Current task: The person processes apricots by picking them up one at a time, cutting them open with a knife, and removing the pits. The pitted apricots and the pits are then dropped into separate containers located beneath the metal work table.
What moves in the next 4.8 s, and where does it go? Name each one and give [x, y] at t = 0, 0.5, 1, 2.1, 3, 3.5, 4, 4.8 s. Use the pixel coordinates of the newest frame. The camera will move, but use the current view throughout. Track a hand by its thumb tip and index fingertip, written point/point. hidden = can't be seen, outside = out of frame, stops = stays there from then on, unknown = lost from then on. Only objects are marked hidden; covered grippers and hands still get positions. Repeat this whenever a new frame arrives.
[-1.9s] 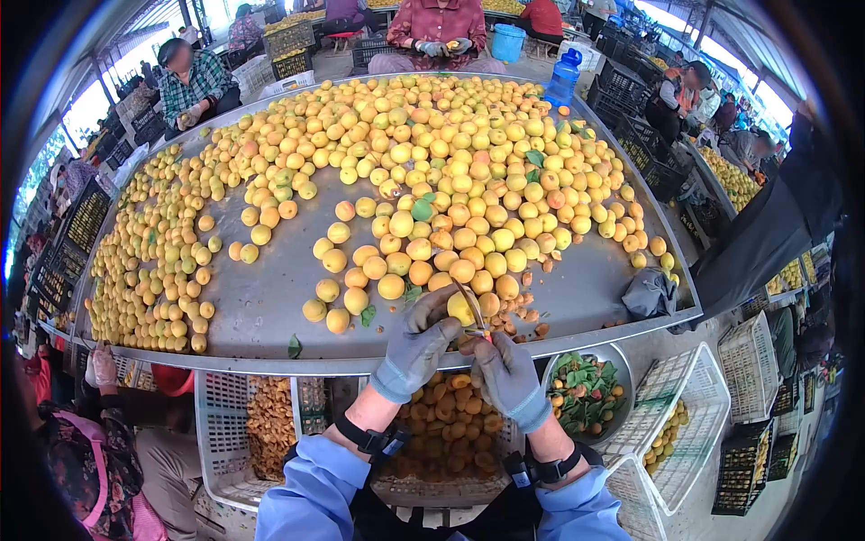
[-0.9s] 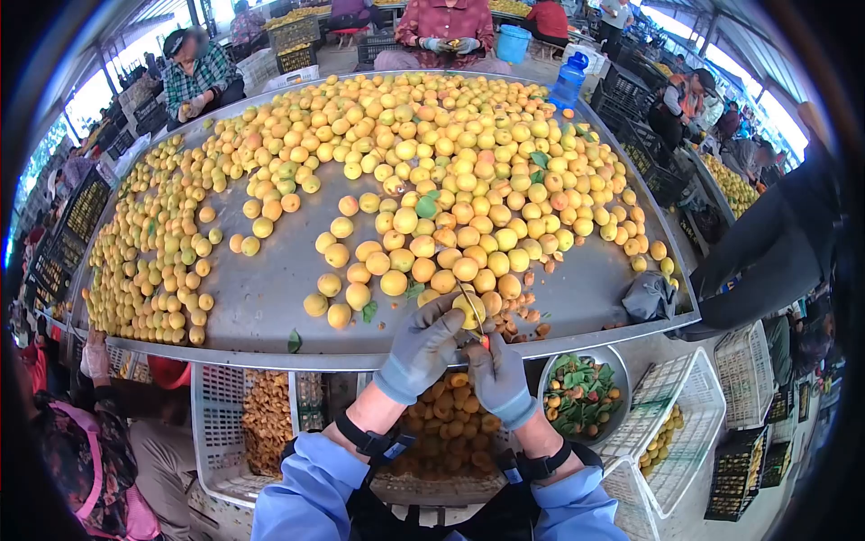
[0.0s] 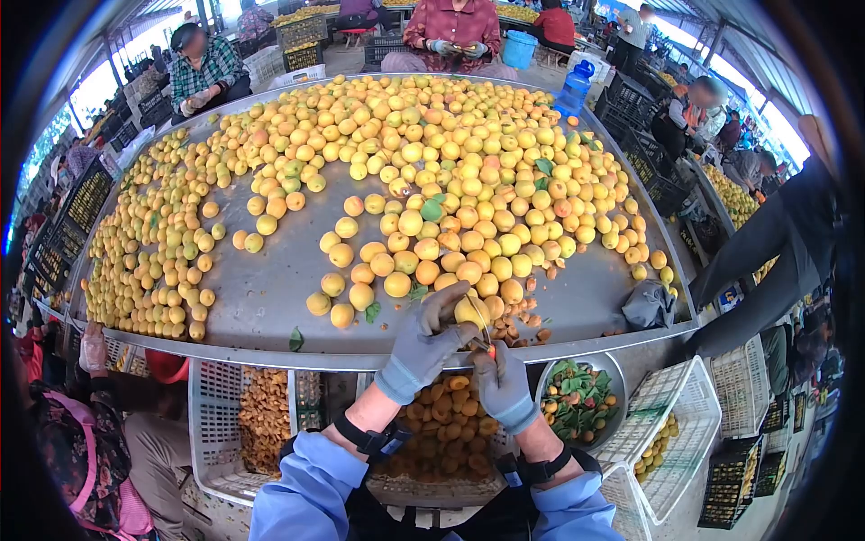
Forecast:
left hand: [473, 330]/[466, 288] [471, 331]/[464, 283] [474, 334]/[461, 277] [462, 315]/[462, 305] [464, 317]/[477, 308] [464, 321]/[475, 312] [450, 309]/[466, 309] [463, 314]/[474, 311]
right hand: [476, 358]/[478, 356] [479, 363]/[481, 360] [478, 364]/[482, 366] [462, 355]/[465, 365] [473, 351]/[467, 368] [487, 347]/[474, 373] [468, 351]/[460, 373] [473, 350]/[467, 371]

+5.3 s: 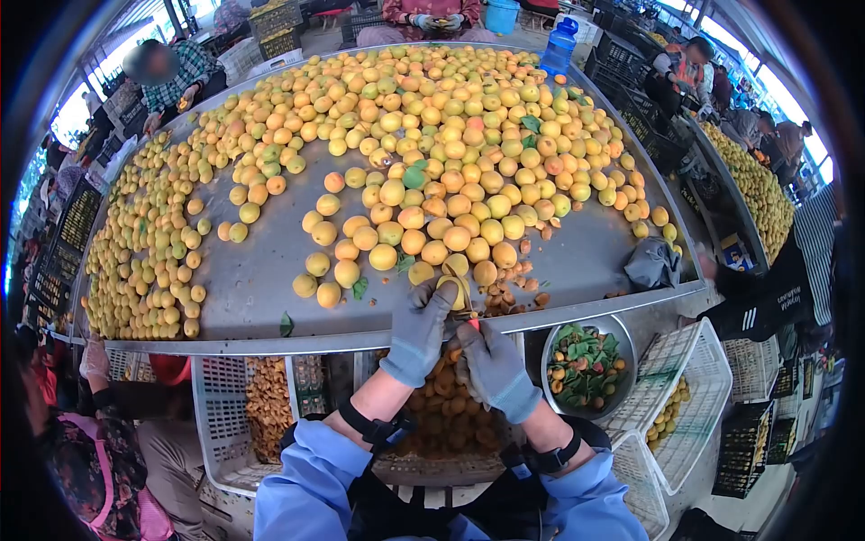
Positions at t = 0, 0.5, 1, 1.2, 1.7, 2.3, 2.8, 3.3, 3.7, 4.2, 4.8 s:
left hand: [450, 286]/[457, 281] [449, 280]/[459, 289] [449, 285]/[464, 282] [448, 282]/[462, 288] [448, 283]/[456, 300] [437, 280]/[454, 283] [446, 276]/[463, 284] stops

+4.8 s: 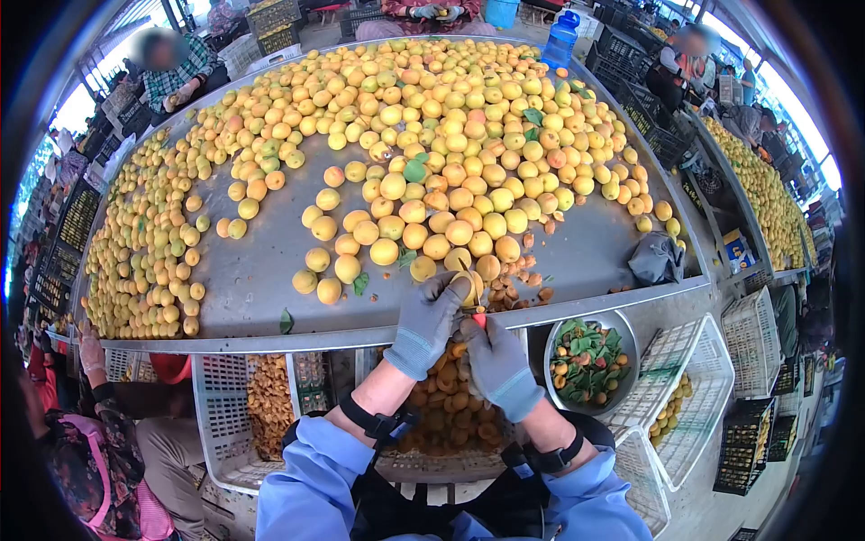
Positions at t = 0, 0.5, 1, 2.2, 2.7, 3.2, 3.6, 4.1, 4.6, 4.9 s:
red-handled curved knife: [480, 315] [474, 321] [470, 321] [531, 264] [538, 270] stops
yellow apricot with pit: [466, 288] [465, 286] [465, 286] [470, 290] [491, 288] [494, 304] [490, 307] [479, 306] [478, 306] [489, 315]
left hand: [462, 282]/[466, 282] [456, 278]/[466, 283] [458, 279]/[464, 287] [472, 313]/[462, 247] [484, 310]/[479, 259] [498, 316]/[492, 285] [500, 312]/[491, 292] [484, 310]/[480, 294] [477, 312]/[477, 305] [476, 304]/[474, 302]
right hand: [468, 319]/[465, 335] [458, 332]/[461, 343] [454, 330]/[466, 335] [534, 278]/[543, 248] [503, 294]/[495, 279] [510, 280]/[505, 283] [510, 277]/[502, 287] [489, 287]/[492, 298] [493, 293]/[493, 299] [483, 305]/[485, 305]

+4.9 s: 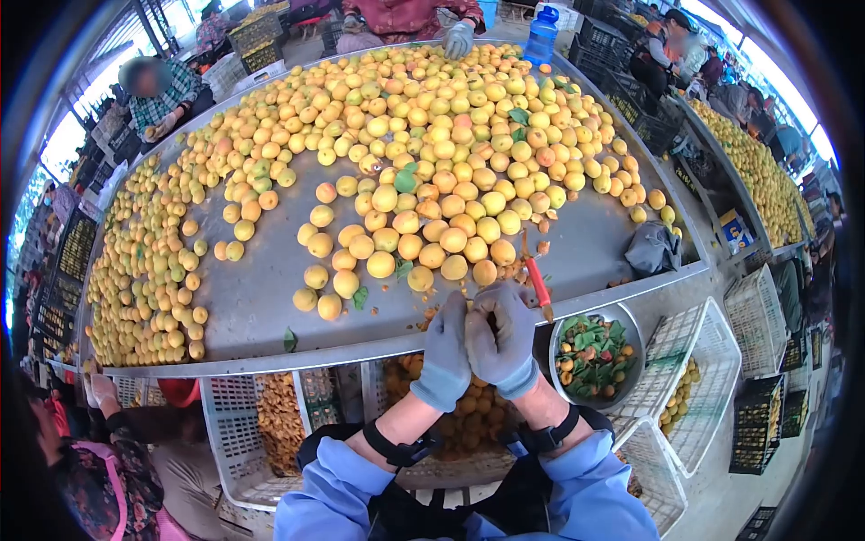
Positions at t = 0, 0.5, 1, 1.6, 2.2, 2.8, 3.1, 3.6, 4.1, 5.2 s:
red-handled curved knife: [534, 273] [534, 273] [534, 273] [534, 273] [534, 273] [534, 273] [534, 273] [537, 273] [535, 270] [461, 278]
yellow apricot with pit: [487, 321] [494, 325] [513, 322] [506, 320] [470, 314] [450, 308] [446, 307] [438, 300] [434, 300] [448, 310]
apricot half without pit: hidden [465, 323] [469, 374] hidden hidden hidden hidden hidden hidden hidden
left hand: [473, 311]/[472, 308] [454, 307]/[469, 319] [482, 388]/[469, 373] [492, 361]/[500, 362] [458, 309]/[474, 301] [445, 302]/[457, 295] [442, 297]/[456, 289] [428, 290]/[446, 284] [422, 291]/[441, 286] [461, 301]/[463, 287]
right hand: [480, 312]/[481, 312] [510, 306]/[490, 305] [518, 314]/[511, 296] [502, 328]/[510, 299] [485, 322]/[482, 293] [526, 285]/[530, 269] [529, 285]/[532, 269] [560, 272]/[566, 262] [533, 292]/[545, 279] [468, 334]/[483, 299]

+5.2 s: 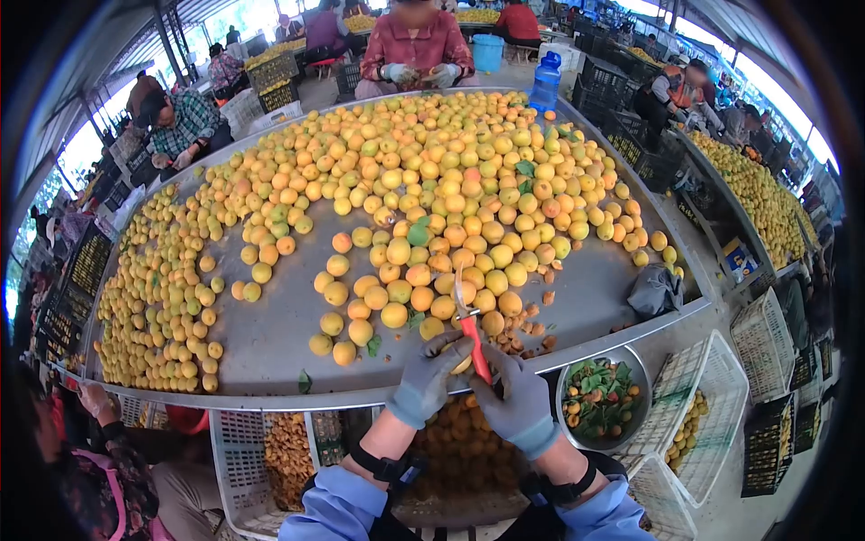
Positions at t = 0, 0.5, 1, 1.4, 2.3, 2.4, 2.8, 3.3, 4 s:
red-handled curved knife: [470, 330] [454, 329] [478, 346] [485, 351] [504, 350] [501, 351] [498, 355] [514, 337] [551, 339]
yellow apricot with pit: [458, 360] [445, 360] [453, 366] [463, 372] [452, 365] [449, 363] [442, 357] [451, 334] [472, 371]
left hand: [470, 352]/[472, 338] [462, 341]/[465, 338] [481, 374]/[481, 362] [490, 379]/[486, 368] [467, 352]/[471, 342] [466, 348]/[470, 342] [456, 341]/[461, 342] [428, 320]/[457, 312] [464, 346]/[488, 372]
right hand: [477, 382]/[490, 349] [513, 351]/[511, 337] [527, 329]/[527, 318] [517, 340]/[520, 333] [495, 361]/[515, 349] [492, 362]/[511, 348] [490, 364]/[504, 349] [509, 348]/[504, 351] [551, 335]/[549, 317]

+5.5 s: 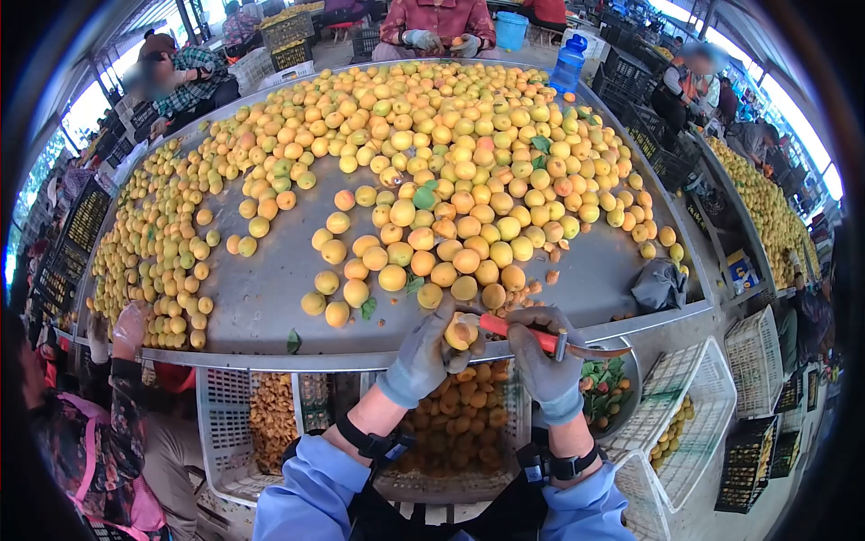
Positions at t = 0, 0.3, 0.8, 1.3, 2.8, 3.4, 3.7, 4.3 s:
yellow apricot with pit: [461, 331] [455, 330] [454, 334] [451, 333] [444, 332] stops
left hand: [442, 296]/[482, 327] [434, 293]/[474, 330] [437, 295]/[476, 327] [432, 295]/[473, 325] [457, 334]/[454, 306] [459, 340]/[440, 301] [455, 344]/[448, 300] [447, 327]/[460, 321]
right hand: [514, 330]/[516, 321] [518, 332]/[521, 326] [503, 344]/[507, 333] [500, 341]/[501, 331] [498, 325]/[480, 326] [506, 322]/[480, 327] [503, 327]/[481, 327] [502, 325]/[473, 328]

